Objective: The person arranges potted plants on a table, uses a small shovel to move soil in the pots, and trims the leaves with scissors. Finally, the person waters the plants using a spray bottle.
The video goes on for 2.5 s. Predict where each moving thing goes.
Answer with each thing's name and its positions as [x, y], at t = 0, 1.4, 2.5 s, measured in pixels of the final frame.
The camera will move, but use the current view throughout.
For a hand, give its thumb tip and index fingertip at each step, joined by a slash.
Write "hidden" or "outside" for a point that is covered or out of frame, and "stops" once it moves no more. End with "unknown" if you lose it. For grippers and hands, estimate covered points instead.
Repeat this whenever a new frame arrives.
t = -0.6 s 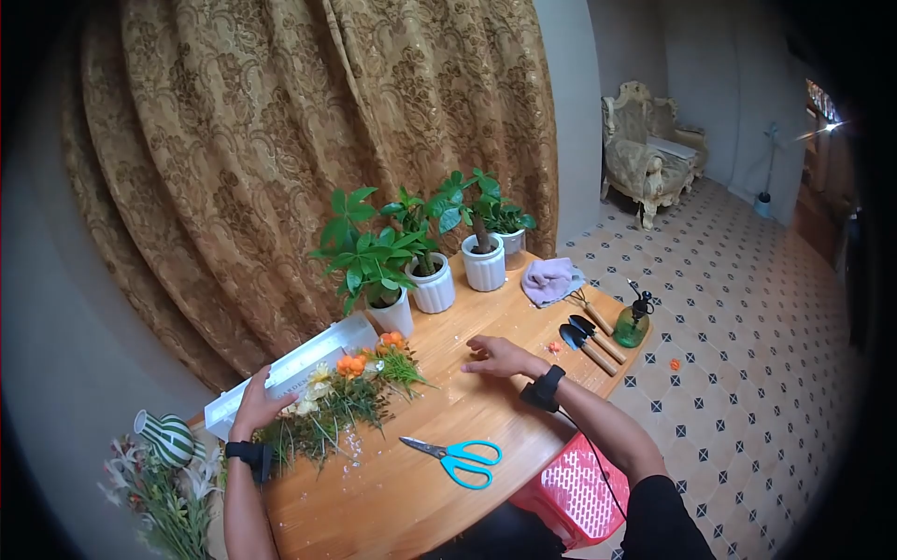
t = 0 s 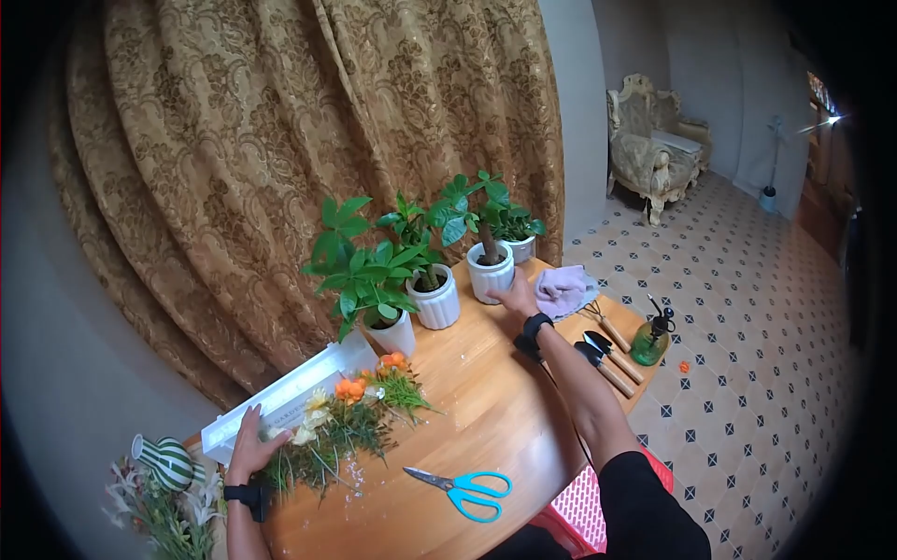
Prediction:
left hand: [289, 436]/[257, 407] [303, 501]/[285, 484] [294, 516]/[288, 514]
right hand: [485, 292]/[510, 267] [510, 254]/[534, 243] [507, 244]/[541, 232]

